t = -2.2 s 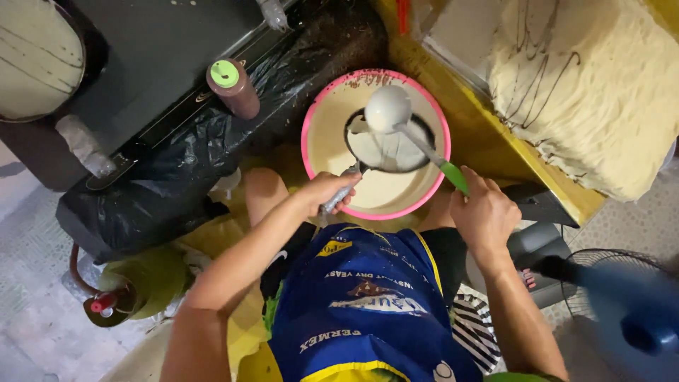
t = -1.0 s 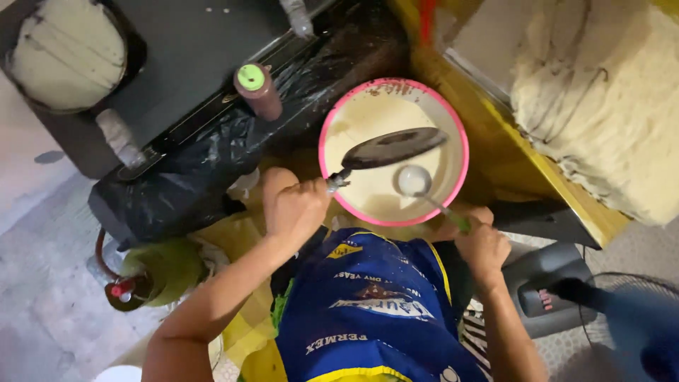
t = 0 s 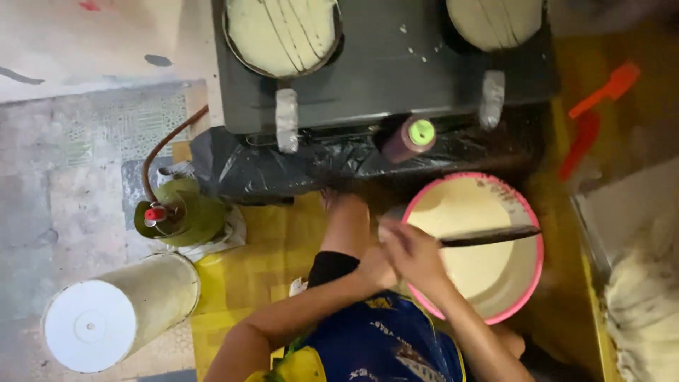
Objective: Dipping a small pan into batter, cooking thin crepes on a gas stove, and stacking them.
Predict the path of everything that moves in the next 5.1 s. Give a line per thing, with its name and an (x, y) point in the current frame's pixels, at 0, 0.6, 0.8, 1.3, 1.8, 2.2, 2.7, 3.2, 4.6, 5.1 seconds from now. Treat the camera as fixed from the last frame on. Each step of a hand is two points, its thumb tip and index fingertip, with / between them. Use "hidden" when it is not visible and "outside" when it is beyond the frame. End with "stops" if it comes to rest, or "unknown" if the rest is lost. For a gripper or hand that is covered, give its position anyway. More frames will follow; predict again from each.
small black frying pan with taped handle: (488, 237) (417, 65) (296, 21) (278, 27) stops
small black frying pan with taped handle: (282, 30) outside (507, 13) (586, 239) outside outside (652, 143) (340, 113) (471, 255) (282, 110)
chocolate squeeze bottle with green cap: (410, 139) (410, 139) (410, 139) (410, 139) (410, 139) (410, 139) (410, 139) (410, 139) (527, 320) (414, 140)
thin crepe with chocolate stripes: hidden hidden (299, 18) (279, 27) stops
left hand: (404, 259)/(398, 262) (361, 173)/(356, 181) (303, 110)/(307, 126) (248, 104)/(283, 109) (313, 191)/(336, 215) (362, 219)/(367, 237) (452, 269)/(442, 256) (348, 227)/(338, 225) (412, 304)/(392, 292) (302, 241)/(291, 255)
right hand: (382, 231)/(382, 224) (375, 85)/(350, 81) (503, 176)/(472, 144) (562, 342)/(541, 306) (667, 338)/outside outside (649, 263)/outside (394, 179)/(402, 182) (497, 317)/(529, 302) (393, 151)/(432, 134)

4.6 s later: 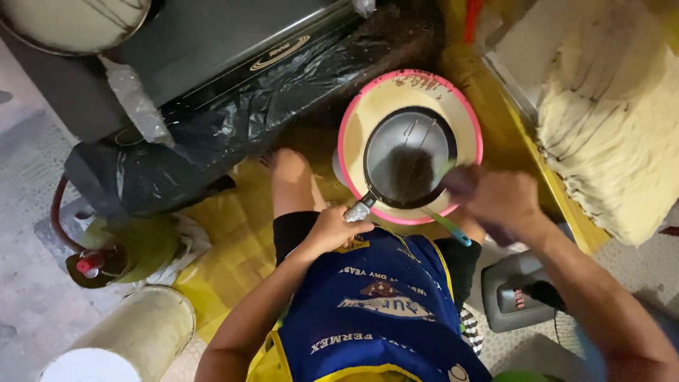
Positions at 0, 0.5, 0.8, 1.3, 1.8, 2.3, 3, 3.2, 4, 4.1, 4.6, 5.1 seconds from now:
small black frying pan with taped handle: (410, 157) (129, 90) (290, 112) (390, 144) (405, 131) (391, 107) (445, 141) (433, 161) (423, 151) (414, 142) (419, 158) (409, 136)
ladle with green handle: (443, 222) (443, 222) (450, 210) (463, 189) (473, 180) (483, 136) (470, 171) (477, 165) (495, 174) (479, 187) (436, 215) (448, 229)
chocolate squeeze bottle with green cap: (475, 193) (308, 62) (310, 63) stops
left hand: (373, 227)/(354, 226) (232, 220)/(227, 238) (300, 229)/(288, 230) (360, 206)/(333, 208) (371, 185)/(348, 188) (365, 164)/(355, 179) (412, 187)/(399, 202) (409, 195)/(390, 203) (393, 203)/(371, 203) (380, 197)/(358, 191) (369, 192)/(355, 187) (344, 178)/(343, 184)
right hand: (448, 203)/(473, 176) (289, 85)/(323, 49) (377, 157)/(388, 140) (482, 211)/(481, 212) (517, 224)/(523, 207) (516, 197)/(526, 173) (501, 225)/(512, 202) (499, 217)/(510, 198) (510, 223)/(521, 209) (499, 230)/(507, 217) (450, 224)/(449, 216) (495, 178)/(495, 187)

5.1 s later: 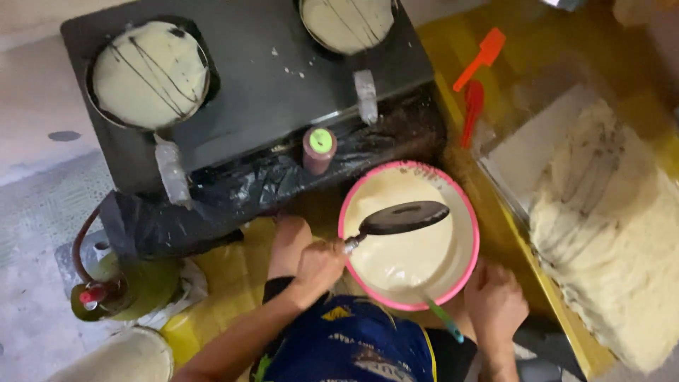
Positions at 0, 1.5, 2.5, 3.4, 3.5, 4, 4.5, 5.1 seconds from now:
small black frying pan with taped handle: (404, 218) (344, 9) stops
small black frying pan with taped handle: (347, 21) (675, 229) (431, 107) (331, 224) (367, 243) (416, 265) (277, 175) (379, 221)
chocolate squeeze bottle with green cap: (319, 150) (319, 150) (319, 150) (401, 257) (418, 304) (477, 307) (389, 177) (313, 142)
left hand: (337, 249)/(335, 254) (338, 75)/(365, 85) (434, 256)/(419, 218) (309, 307)/(296, 318) (334, 310)/(320, 320) (373, 322)/(356, 329) (279, 291)/(267, 304) (325, 316)/(313, 318)
right hand: (482, 270)/(483, 280) (586, 310)/(598, 308) (438, 224)/(425, 229) (367, 265)/(393, 229) (392, 308)/(407, 275) (454, 313)/(475, 295) (371, 188)/(406, 162) (440, 232)/(441, 228)

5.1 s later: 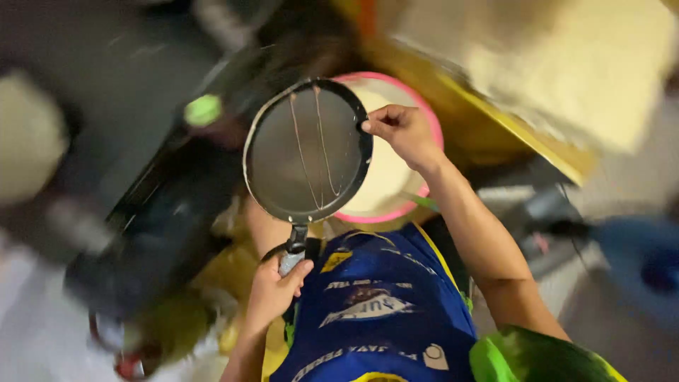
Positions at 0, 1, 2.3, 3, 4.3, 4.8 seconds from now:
small black frying pan with taped handle: (308, 151) (292, 154) (561, 316) (360, 122) (350, 135) (355, 128)
ladle with green handle: (420, 201) (420, 201) (420, 201) (420, 201) (451, 140) (413, 140)
red plastic spatula: outside outside (550, 363) (453, 114) hidden outside
left hand: (308, 264)/(301, 272) (305, 260)/(300, 268) (497, 320)/(481, 315) (356, 235)/(346, 243) (330, 205)/(306, 218) (330, 180)/(323, 198)
right hand: (369, 126)/(369, 122) (386, 60)/(384, 37) (524, 376)/(524, 371) (456, 150)/(460, 127) (487, 152)/(483, 151) (480, 170)/(469, 148)

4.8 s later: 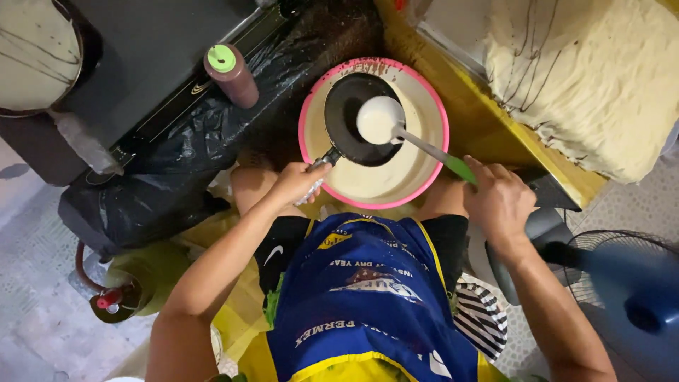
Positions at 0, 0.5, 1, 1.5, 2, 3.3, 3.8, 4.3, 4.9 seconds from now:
small black frying pan with taped handle: (34, 55) (34, 55) (34, 55) (34, 55) (34, 55) (34, 55) (34, 55) (7, 47) outside
small black frying pan with taped handle: (364, 119) (349, 103) (389, 97) (390, 134) (412, 132) (359, 121) (366, 118) (390, 106) (32, 50)
ladle with green handle: (418, 142) (424, 101) (419, 136) (423, 128) (445, 117) (412, 184) (418, 200) stops
thin crepe with chocolate stripes: (34, 55) (34, 55) (34, 55) (34, 55) (34, 55) (34, 55) (34, 55) (4, 47) outside
left hand: (330, 165)/(320, 181) (317, 162)/(323, 184) (363, 172)/(364, 189) (359, 173)/(344, 184) (365, 190)/(359, 203) (303, 176)/(297, 174) (307, 178)/(304, 176) (301, 164)/(297, 161) (66, 118)/(97, 130)
right hand: (476, 183)/(470, 159) (475, 149)/(469, 125) (479, 180)/(466, 160) (460, 175)/(466, 153) (481, 178)/(488, 150) (423, 187)/(425, 185) (401, 203)/(410, 190) (63, 121)/(70, 139) (291, 88)/(264, 69)

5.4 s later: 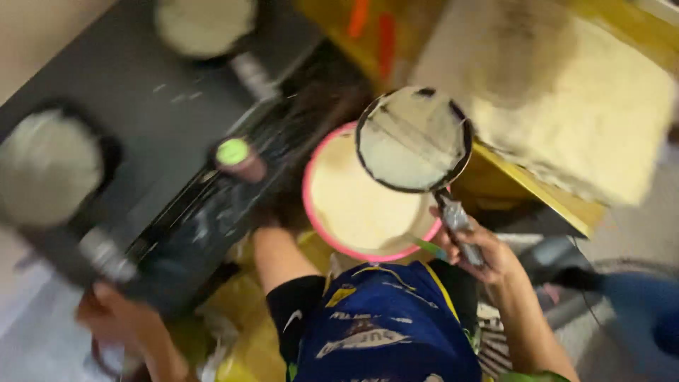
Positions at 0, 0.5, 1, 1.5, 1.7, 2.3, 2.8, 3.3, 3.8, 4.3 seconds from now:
small black frying pan with taped handle: (414, 139) (522, 66) (494, 44) (297, 89) (277, 126) (301, 134) (213, 149) (204, 208) (384, 210) (356, 199)
chocolate squeeze bottle with green cap: (241, 160) (241, 160) (241, 160) (241, 160) (241, 160) (241, 160) (265, 163) (291, 166) (419, 231) (423, 182)
thin crepe with chocolate stripes: (414, 139) (445, 114) (482, 86) (523, 54) (523, 54) (521, 57) (508, 68) stops
left hand: (113, 288)/(106, 289) (273, 253)/(263, 260) (341, 236)/(320, 242) (366, 208)/(343, 186) (363, 227)/(353, 221) (336, 224)/(335, 231) (271, 251)/(274, 250) (248, 301)/(244, 317) (361, 282)/(353, 292) (332, 277)/(326, 291)
right hand: (460, 235)/(438, 220) (547, 148)/(564, 113) (580, 87)/(560, 59) (351, 199)/(352, 202) (361, 203)/(339, 212) (511, 99)/(512, 108) (361, 168)/(357, 135) (274, 187)/(295, 139) (419, 241)/(420, 211) (407, 203)/(418, 162)

